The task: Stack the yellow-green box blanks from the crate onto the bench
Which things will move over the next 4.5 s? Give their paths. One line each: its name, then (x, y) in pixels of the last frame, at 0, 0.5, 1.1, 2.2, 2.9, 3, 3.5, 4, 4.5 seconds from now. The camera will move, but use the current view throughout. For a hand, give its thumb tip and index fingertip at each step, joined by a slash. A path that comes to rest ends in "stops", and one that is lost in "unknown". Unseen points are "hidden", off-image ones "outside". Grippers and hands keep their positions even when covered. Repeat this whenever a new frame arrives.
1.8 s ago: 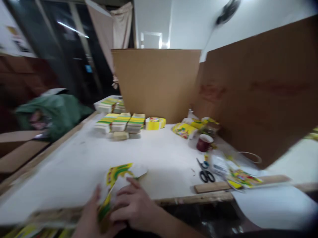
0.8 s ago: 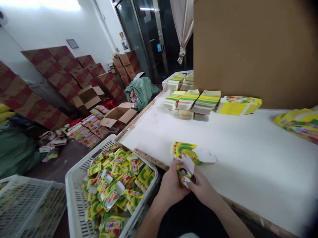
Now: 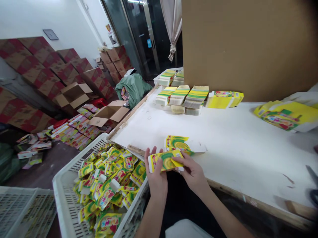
yellow-green box blank: (165, 161) (160, 167) hidden hidden hidden hidden hidden hidden hidden
yellow-green box blank: (180, 143) (180, 143) (178, 144) (157, 167) (172, 160) (172, 163) (183, 168) (174, 173) (164, 163)
left hand: (158, 158)/(149, 149) (148, 158)/(151, 155) (152, 160)/(146, 153) (145, 162)/(156, 159) (181, 182)/(164, 150) (182, 181)/(172, 155) (183, 185)/(181, 158) (179, 179)/(173, 157) (152, 157)/(152, 153)
right hand: (179, 166)/(173, 158) (169, 176)/(166, 161) (191, 151)/(186, 142) (166, 191)/(161, 168) (181, 169)/(171, 168) (181, 169)/(176, 157) (182, 164)/(174, 156) (180, 180)/(168, 162) (177, 171)/(170, 159)

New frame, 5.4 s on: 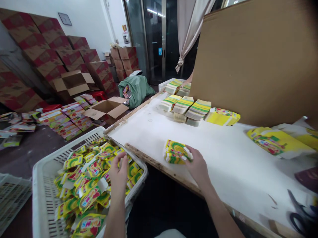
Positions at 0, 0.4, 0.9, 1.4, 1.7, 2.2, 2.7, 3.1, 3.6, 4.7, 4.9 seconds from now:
yellow-green box blank: (146, 168) (134, 169) stops
yellow-green box blank: (178, 149) (176, 149) (158, 170) (172, 162) (178, 174) (174, 176) (169, 171) (164, 170) (115, 187) stops
yellow-green box blank: hidden hidden (177, 150) (177, 150) (177, 150) (177, 150) (177, 150) (177, 150) (177, 149) (172, 166) (169, 168)
left hand: (129, 157)/(127, 155) (151, 163)/(148, 157) (150, 161)/(159, 161) (160, 166)/(149, 153) (178, 186)/(174, 164) (180, 189)/(176, 166) (171, 175)/(157, 155) (155, 163)/(156, 163) (137, 161)/(131, 155) (161, 165)/(156, 157) (174, 179)/(161, 152)
right hand: (185, 160)/(185, 148) (187, 159)/(186, 152) (163, 194)/(165, 176) (188, 167)/(181, 164) (183, 176)/(185, 160) (174, 180)/(172, 160) (180, 178)/(175, 166) (170, 180)/(168, 170) (190, 158)/(185, 149) (185, 172)/(179, 168) (184, 173)/(176, 173)

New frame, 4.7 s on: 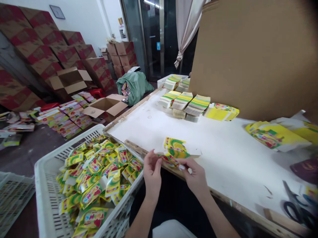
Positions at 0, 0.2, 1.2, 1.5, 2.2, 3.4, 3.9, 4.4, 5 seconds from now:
yellow-green box blank: (170, 160) (167, 162) (172, 162) (156, 164) (157, 168) (112, 172) stops
yellow-green box blank: (176, 146) (176, 146) (176, 146) (176, 146) (176, 146) (154, 163) (172, 159) (178, 171) (174, 173)
left hand: (160, 160)/(154, 152) (173, 173)/(160, 147) (174, 170)/(156, 151) (150, 157)/(156, 152) (154, 161)/(158, 157) (148, 155)/(155, 157) (159, 161)/(155, 153) (183, 185)/(177, 160) (178, 179)/(171, 159)
right hand: (183, 166)/(177, 162) (183, 167)/(174, 167) (184, 166)/(182, 150) (169, 180)/(165, 163) (166, 178)/(165, 166) (163, 186)/(162, 167) (182, 164)/(178, 161) (181, 163)/(188, 147) (177, 175)/(171, 158)

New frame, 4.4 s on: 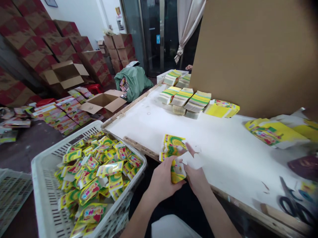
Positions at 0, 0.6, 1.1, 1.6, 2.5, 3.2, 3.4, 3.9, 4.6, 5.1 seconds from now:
yellow-green box blank: (179, 169) (174, 170) (166, 165) hidden hidden hidden hidden hidden hidden hidden
yellow-green box blank: (166, 157) hidden hidden (173, 160) (170, 166) (169, 165) (176, 161) (158, 156) (157, 166) (155, 163)
heap of yellow-green box blanks: (96, 179) (96, 179) (96, 179) (96, 179) (98, 174) (95, 179) (86, 178) (93, 179) stops
left hand: (183, 182)/(177, 158) (178, 176)/(172, 156) (152, 153)/(150, 151) unknown
right hand: (182, 160)/(188, 144) (178, 172)/(171, 155) (172, 175)/(167, 166) (182, 168)/(179, 156) (184, 172)/(178, 167) (184, 170)/(177, 165) (185, 165)/(178, 160) (176, 174)/(168, 162) (169, 177)/(170, 165) (166, 180)/(166, 163)

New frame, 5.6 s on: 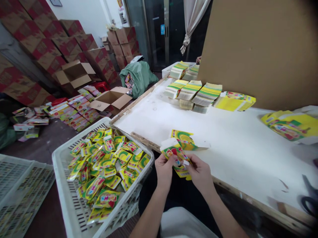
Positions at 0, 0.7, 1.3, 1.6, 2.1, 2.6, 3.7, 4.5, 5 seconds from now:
yellow-green box blank: (175, 156) (188, 164) (188, 166) (183, 159) (170, 158) (123, 153) stops
yellow-green box blank: (184, 138) (184, 138) (184, 138) (184, 138) (184, 138) (184, 138) (170, 153) (174, 155) (179, 158)
left hand: (175, 154)/(176, 153) (193, 176)/(187, 151) (189, 178)/(190, 160) (185, 166)/(167, 143) (161, 150)/(166, 147) (115, 155)/(130, 146) (170, 149)/(172, 144) (171, 155)/(170, 149) (184, 171)/(172, 143)
right hand: (186, 163)/(181, 157) (194, 159)/(196, 144) (184, 167)/(185, 147) (192, 161)/(187, 150) (181, 170)/(175, 162) (198, 145)/(192, 137) (184, 166)/(184, 155) (182, 163)/(180, 153) (188, 165)/(179, 164)

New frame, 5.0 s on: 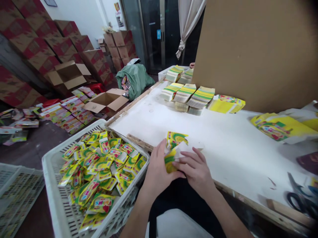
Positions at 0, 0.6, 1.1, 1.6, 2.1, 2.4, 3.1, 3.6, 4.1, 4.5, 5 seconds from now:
yellow-green box blank: (174, 159) (182, 163) (167, 157) (161, 160) (162, 162) (153, 161) (133, 160) stops
yellow-green box blank: (178, 138) (178, 138) (178, 138) (178, 138) (178, 138) (179, 139) (159, 156) (172, 157) (177, 161) (169, 172) (174, 160)
left hand: (179, 172)/(168, 144) (182, 176)/(180, 161) (163, 154)/(154, 144) (146, 152)/(153, 148) (144, 152)/(150, 150) (133, 148)/(110, 145) (155, 148)/(162, 150) (164, 153)/(163, 148) (180, 171)/(183, 159) (164, 160)/(164, 158) (147, 156)/(143, 150)
right hand: (183, 166)/(174, 165) (178, 163)/(179, 146) (179, 165)/(178, 150) (173, 173)/(166, 158) (169, 171)/(168, 153) (190, 146)/(185, 138) (168, 176)/(168, 158) (183, 160)/(177, 156) (181, 160)/(175, 161) (176, 179)/(167, 173) (173, 171)/(178, 155)

